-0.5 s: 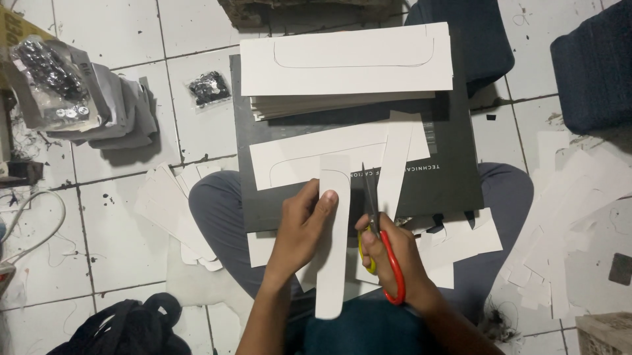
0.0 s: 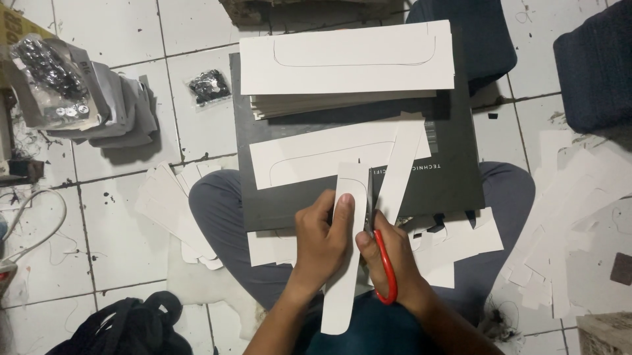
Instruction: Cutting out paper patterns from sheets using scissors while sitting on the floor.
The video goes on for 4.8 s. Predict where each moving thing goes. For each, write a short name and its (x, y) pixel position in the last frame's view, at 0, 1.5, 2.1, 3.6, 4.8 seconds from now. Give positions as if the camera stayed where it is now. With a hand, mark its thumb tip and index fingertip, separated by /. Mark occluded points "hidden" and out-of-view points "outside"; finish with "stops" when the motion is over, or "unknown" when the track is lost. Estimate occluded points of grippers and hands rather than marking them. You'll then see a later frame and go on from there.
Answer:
scissors with red and yellow handles: (373, 235) (376, 232) (376, 234) (386, 231) (378, 237)
white paper strip with rounded end: (346, 250) (341, 251) (324, 252) (307, 253) (278, 239)
left hand: (349, 198)/(348, 220) (351, 199)/(345, 224) (347, 203)/(336, 228) (355, 208)/(356, 230) (339, 207)/(335, 228)
right hand: (364, 235)/(357, 237) (366, 234)/(360, 244) (372, 240)/(359, 246) (377, 228)/(361, 234) (370, 235)/(359, 243)

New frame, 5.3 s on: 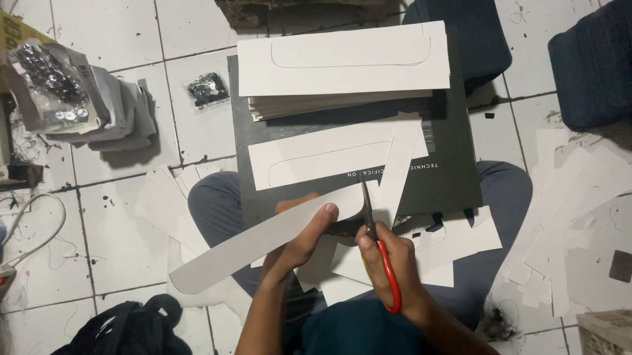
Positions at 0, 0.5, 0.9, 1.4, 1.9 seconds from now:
scissors with red and yellow handles: (374, 239) (374, 237) (381, 233) (339, 241) (356, 242)
white paper strip with rounded end: (268, 237) (266, 228) (285, 218) (161, 235) (150, 229)
left hand: (331, 208)/(327, 230) (327, 207)/(324, 228) (336, 221)/(334, 232) (165, 253)/(191, 266) (181, 231)/(174, 225)
right hand: (365, 238)/(358, 250) (366, 238)/(359, 246) (367, 230)/(363, 234) (323, 240)/(317, 245) (340, 240)/(335, 241)

